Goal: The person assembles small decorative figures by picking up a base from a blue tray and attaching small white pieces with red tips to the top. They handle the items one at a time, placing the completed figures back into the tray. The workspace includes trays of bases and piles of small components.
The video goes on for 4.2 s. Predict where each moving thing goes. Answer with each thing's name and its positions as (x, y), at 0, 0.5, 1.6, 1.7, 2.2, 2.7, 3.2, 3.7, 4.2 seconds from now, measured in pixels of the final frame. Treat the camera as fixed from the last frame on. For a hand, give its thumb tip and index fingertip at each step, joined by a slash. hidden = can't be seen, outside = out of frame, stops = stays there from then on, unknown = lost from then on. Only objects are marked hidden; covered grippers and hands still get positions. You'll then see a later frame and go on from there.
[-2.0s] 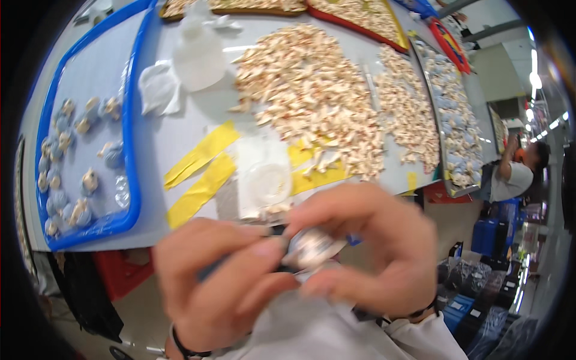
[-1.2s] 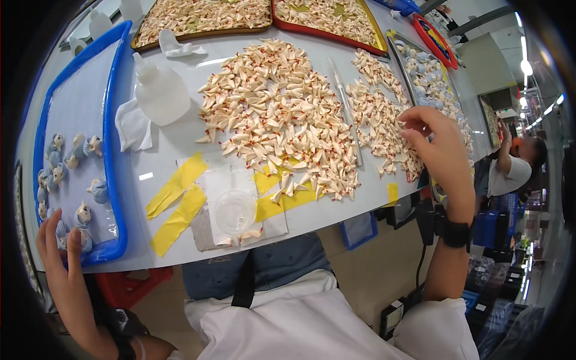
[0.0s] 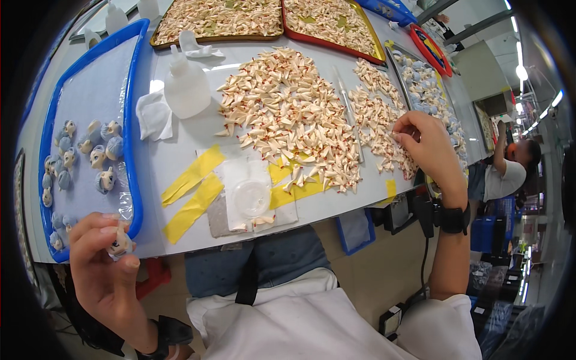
blue-haired doll head: (120, 243) (132, 245) (148, 241) (147, 243) (155, 257) (204, 264) (196, 270) (220, 267) (253, 286)
white ear piece with red tip: hidden hidden (397, 134) (395, 132) (410, 116) (366, 165) (275, 191) (276, 220) (254, 286)
left hand: (134, 255)/(109, 228) (147, 260)/(126, 238) (166, 256)/(147, 240) (166, 258)/(147, 242) (176, 275)/(144, 240) (214, 288)/(194, 237) (195, 281)/(194, 241) (232, 307)/(209, 246) (271, 298)/(239, 265)
right hand: (403, 136)/(404, 130) (411, 126)/(405, 117) (403, 136)/(405, 130) (401, 135)/(404, 129) (413, 122)/(416, 115) (365, 170)/(377, 151) (291, 188)/(291, 172) (272, 231)/(287, 212) (268, 268)/(263, 277)

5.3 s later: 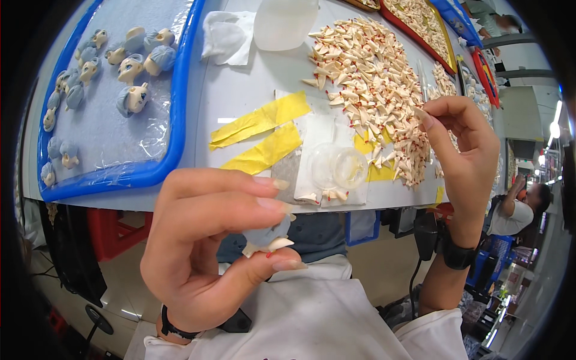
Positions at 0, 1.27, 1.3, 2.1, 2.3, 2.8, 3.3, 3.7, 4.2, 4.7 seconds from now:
blue-haired doll head: (267, 236) (240, 242) (242, 243) (272, 244) (274, 239) (285, 236) (294, 264) (304, 261) (490, 164) hidden
white ear piece with red tip: (279, 245) (229, 259) (231, 257) hidden hidden hidden hidden hidden hidden hidden
white ear piece with red tip: hidden hidden hidden (421, 144) (386, 160) (365, 168) (321, 261) (329, 260) hidden hidden
left hand: (302, 267)/(257, 207) (295, 281)/(234, 203) (294, 283)/(232, 203) (302, 295)/(274, 220) (299, 293)/(273, 214) (318, 300)/(282, 202) (320, 333)/(283, 224) (335, 298)/(300, 230) (68, 139)/(61, 93) (75, 150)/(70, 109)
right hand: (432, 119)/(432, 112) (471, 161)/(466, 153) (472, 159)/(467, 150) (427, 145)/(436, 129) (392, 170)/(406, 159) (385, 176)/(393, 166) (327, 260)/(341, 259) (332, 324)/(360, 219) (490, 164)/(492, 151) (493, 171)/(498, 154)

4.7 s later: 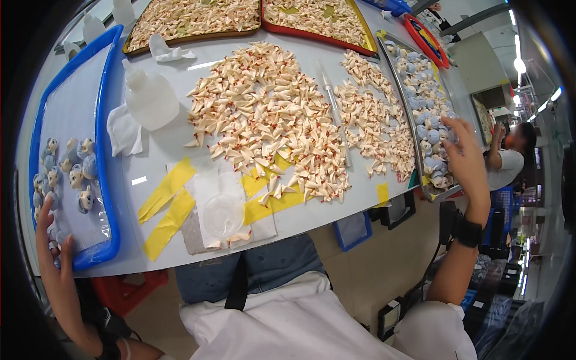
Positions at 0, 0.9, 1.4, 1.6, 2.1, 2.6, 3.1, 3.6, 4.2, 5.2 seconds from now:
blue-haired doll head: hidden hidden (57, 242) (110, 296) (128, 287) (165, 287) (198, 289) (226, 300) (228, 304) (191, 283)
white ear piece with red tip: hidden hidden hidden hidden (365, 161) (269, 197) (240, 213) (235, 311) (237, 303) (205, 288)
left hand: (63, 238)/(50, 207) (80, 223)/(74, 198) (66, 249)/(52, 229) (140, 311)/(108, 283) (130, 309)/(137, 261) (175, 321)/(154, 263) (212, 333)/(178, 269) (239, 333)/(205, 289) (246, 327)/(202, 286) (220, 313)/(178, 269)
right hand: (452, 138)/(453, 118) (430, 135)/(434, 136) (433, 137)/(431, 129) (438, 138)/(439, 129) (366, 158)/(374, 143) (266, 203)/(273, 184) (254, 201)/(250, 190) (234, 312)/(235, 301) (265, 280)/(264, 255) (346, 118)/(342, 103)

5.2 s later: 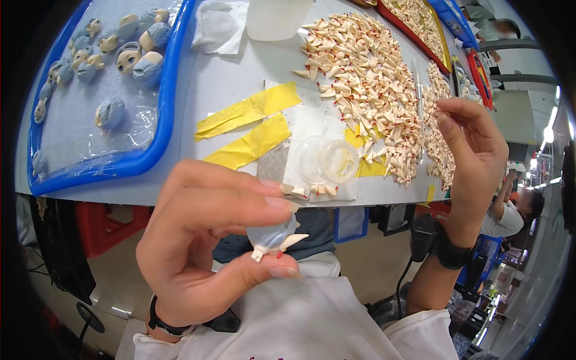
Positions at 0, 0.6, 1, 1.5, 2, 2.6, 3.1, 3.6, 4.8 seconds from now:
blue-haired doll head: (272, 232) (265, 245) (258, 237) (261, 232) (286, 269) (303, 277) (304, 287) (296, 270) (139, 239)
white ear piece with red tip: (292, 241) (281, 255) (262, 254) hidden hidden hidden hidden hidden hidden
white ear piece with red tip: hidden hidden (458, 143) (362, 161) (385, 246) (325, 278) (328, 297) (312, 292) hidden
left hand: (296, 276)/(261, 208) (290, 290)/(249, 217) (293, 290)/(243, 198) (288, 294)/(260, 234) (302, 312)/(274, 241) (314, 319)/(274, 245) (313, 292)/(297, 278) (303, 297)/(285, 246) (137, 298)/(138, 188)
right hand: (444, 118)/(445, 105) (492, 155)/(483, 147) (461, 148)/(466, 140) (381, 164)/(385, 155) (371, 258)/(400, 234) (323, 271)/(348, 279) (313, 317)/(355, 262) (359, 278)/(392, 227) outside

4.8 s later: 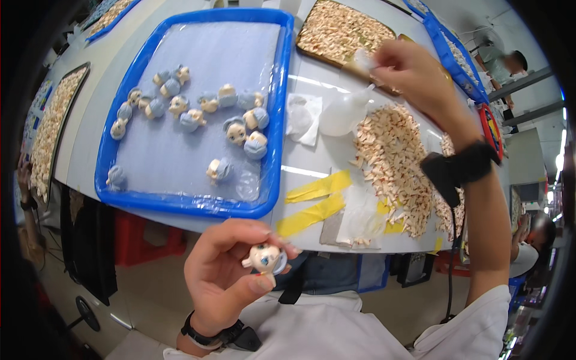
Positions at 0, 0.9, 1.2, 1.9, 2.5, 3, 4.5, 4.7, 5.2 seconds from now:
blue-haired doll head: (266, 258) (311, 303) (307, 306) (308, 292) (270, 280) (336, 288) (481, 204) hidden hidden
white ear piece with red tip: hidden (322, 319) hidden hidden (280, 300) (333, 310) hidden hidden hidden
small white tissue: (364, 61) (355, 278) (318, 300) (323, 287) (377, 87) (369, 103) stops
left hand: (271, 288)/(256, 229) (320, 344)/(305, 279) (317, 334)/(306, 282) (318, 316)/(302, 273) (276, 331)/(257, 247) (326, 325)/(312, 242) (124, 153)/(133, 140) (157, 65)/(160, 64) (165, 126)/(166, 87)
right hand: (376, 72)/(380, 69) (370, 310)/(358, 315) (350, 312)/(329, 320) (364, 301)/(330, 310) (416, 82)/(402, 72) (378, 311)/(394, 271) (477, 208)/(482, 192) (483, 213)/(487, 202) (492, 219)/(495, 207)

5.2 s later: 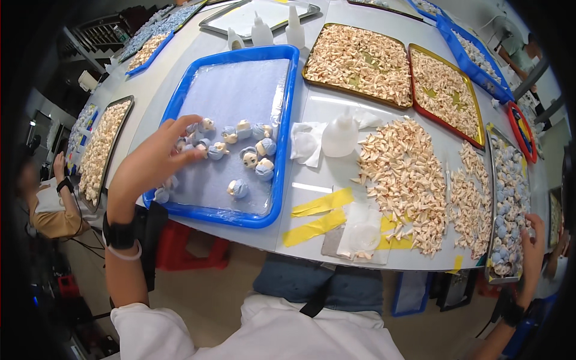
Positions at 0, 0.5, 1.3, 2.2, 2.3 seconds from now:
left hand: (199, 153)/(198, 122) (212, 149)/(217, 126) (213, 202)/(229, 167) (214, 204)/(209, 188) (211, 203)/(205, 186)
right hand: (526, 232)/(528, 218) (497, 221)/(497, 202) (485, 206)/(486, 202) (502, 226)/(499, 222) (501, 226)/(498, 222)

